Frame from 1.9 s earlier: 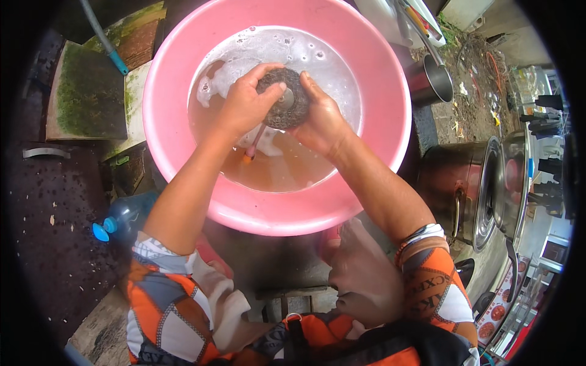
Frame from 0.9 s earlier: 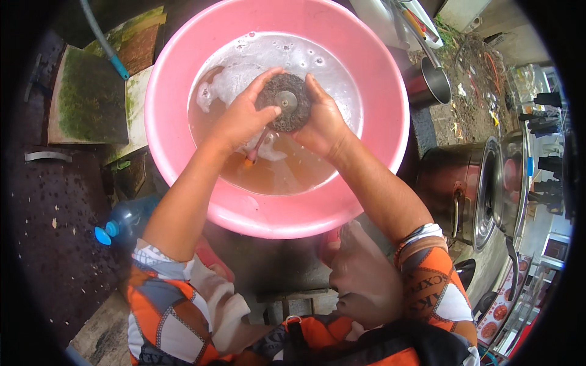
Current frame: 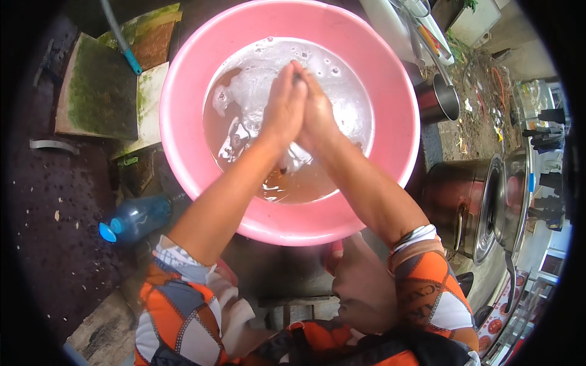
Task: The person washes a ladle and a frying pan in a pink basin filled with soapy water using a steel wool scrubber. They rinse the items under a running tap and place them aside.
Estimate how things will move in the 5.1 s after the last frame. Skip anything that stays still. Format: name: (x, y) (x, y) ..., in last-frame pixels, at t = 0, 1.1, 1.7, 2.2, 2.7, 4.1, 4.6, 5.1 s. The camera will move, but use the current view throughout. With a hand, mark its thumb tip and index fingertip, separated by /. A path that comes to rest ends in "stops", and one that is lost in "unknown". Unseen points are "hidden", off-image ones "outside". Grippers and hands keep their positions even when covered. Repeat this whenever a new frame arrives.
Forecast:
long-handled steel wool scrubber: (295, 105) (305, 128) (297, 124) (306, 136) (309, 108) (306, 121) (305, 126) (303, 118)
left hand: (297, 80)/(289, 67) (290, 86)/(292, 81) (291, 99)/(297, 91) (301, 106)/(293, 97) (307, 112)/(305, 95) (309, 114)/(310, 106) stops
right hand: (309, 68)/(289, 63) (308, 79)/(297, 76) (296, 102)/(290, 93) (302, 111)/(288, 109) (298, 105)/(296, 97) (318, 91)/(298, 86) stops

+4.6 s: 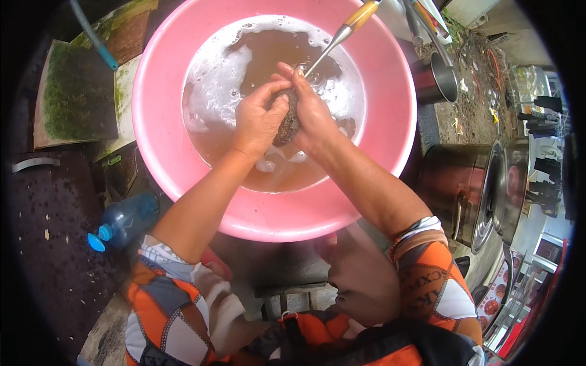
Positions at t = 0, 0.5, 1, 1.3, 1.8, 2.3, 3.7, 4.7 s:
long-handled steel wool scrubber: (289, 112) (287, 103) (282, 95) (287, 93) (280, 97) (263, 93) (272, 120) (279, 87)
left hand: (287, 100)/(288, 85) (291, 102)/(291, 88) (290, 112)/(276, 92) (288, 112)/(279, 103) (280, 105)/(275, 110) (273, 94)/(260, 80) (270, 99)/(274, 92) (274, 85)/(265, 69)
right hand: (302, 70)/(280, 68) (300, 71)/(280, 70) (306, 66)/(293, 63) (303, 67)/(293, 63) (290, 72)/(280, 69) (279, 73)/(266, 69) (282, 81)/(259, 87) (271, 78)/(257, 73)

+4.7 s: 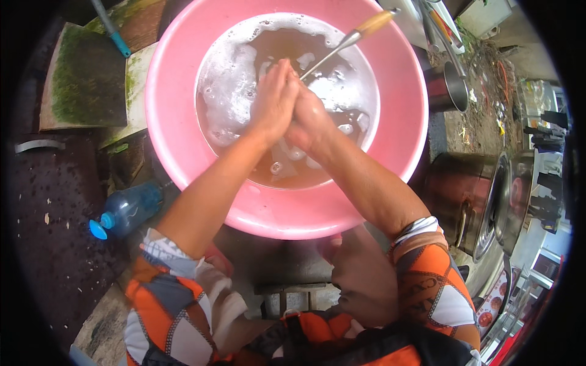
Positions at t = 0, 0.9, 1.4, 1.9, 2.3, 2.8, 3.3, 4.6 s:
long-handled steel wool scrubber: (297, 84) (281, 100) (275, 100) (284, 102) (302, 75) (294, 38) (310, 71) (141, 72)
left hand: (293, 82)/(283, 66) (246, 61)/(258, 58) (271, 101)/(252, 60) (238, 86)/(256, 42) (246, 112)/(244, 105) (239, 112)/(248, 84) (248, 135)/(258, 101) (157, 134)/(143, 120)
right hand: (290, 74)/(275, 68) (287, 63)/(268, 64) (285, 68)/(267, 67) (280, 108)/(282, 116) (320, 74)/(311, 58) (341, 89)/(339, 87) (328, 65)/(326, 56) (313, 116)/(310, 113)

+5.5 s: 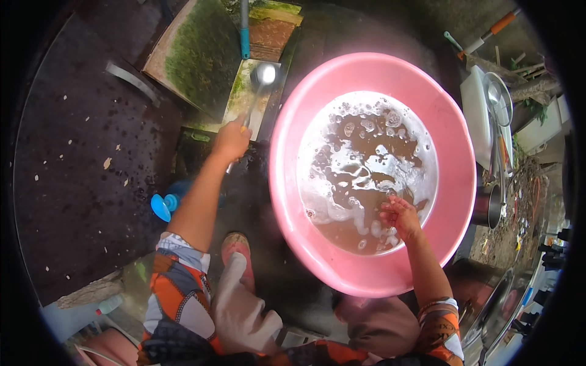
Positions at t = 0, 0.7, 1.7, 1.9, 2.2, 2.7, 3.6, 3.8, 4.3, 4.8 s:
long-handled steel wool scrubber: (265, 77) (262, 55) (269, 75) (268, 56) (266, 79) (265, 78) (268, 79) (268, 82) (258, 79) (259, 72)
left hand: (249, 133)/(245, 114) (247, 114)/(245, 99) (254, 119)/(251, 105) (254, 115)/(252, 101) (256, 115)/(253, 102) (255, 115)/(251, 103) (252, 144)/(247, 126) (241, 150)/(238, 129) (239, 145)/(233, 125) (248, 130)/(242, 114)
right hand: (392, 201)/(389, 198) (393, 204)/(390, 201) (392, 206)/(390, 203) (392, 206)/(390, 203) (392, 206)/(390, 203) (390, 208)/(389, 205) (402, 169)/(394, 166) (371, 100)/(355, 96) (394, 187)/(391, 184) (390, 220)/(389, 215)

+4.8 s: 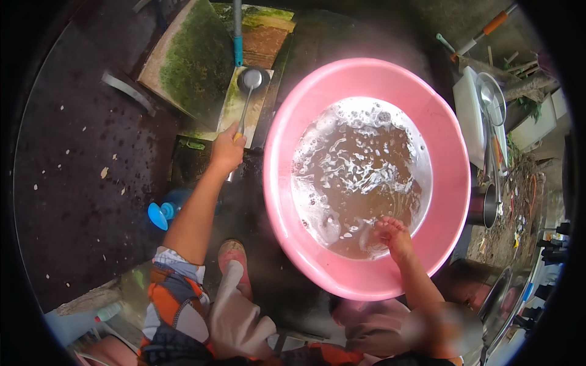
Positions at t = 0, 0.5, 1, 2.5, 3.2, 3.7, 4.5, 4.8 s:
long-handled steel wool scrubber: (253, 81) (253, 85) (250, 87) (248, 85) (263, 93) (264, 95) (261, 90) (263, 76)
left hand: (243, 138)/(237, 122) (244, 144)/(237, 129) (241, 144)/(234, 129) (236, 149)/(230, 130) (253, 148)/(247, 134) (249, 147)/(249, 137) (243, 139)/(249, 144) (239, 137)/(247, 143)

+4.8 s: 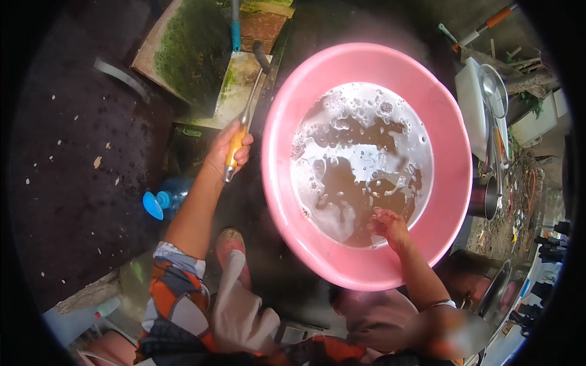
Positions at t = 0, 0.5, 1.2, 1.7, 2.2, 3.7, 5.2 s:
long-handled steel wool scrubber: (262, 60) (335, 12) (433, 75) (421, 68) (416, 72) (413, 78) (405, 49)
left hand: (237, 123)/(245, 129) (278, 121)/(281, 89) (353, 125)/(373, 101) (350, 104)/(366, 83) (345, 106)/(357, 86) (339, 93)/(352, 81) (360, 93)/(359, 73)
right hand: (379, 214)/(376, 213) (396, 192)/(393, 191) (406, 190)/(403, 185) (397, 192)/(396, 188) (418, 183)/(417, 181) (409, 190)/(402, 188) (400, 191)/(393, 190)

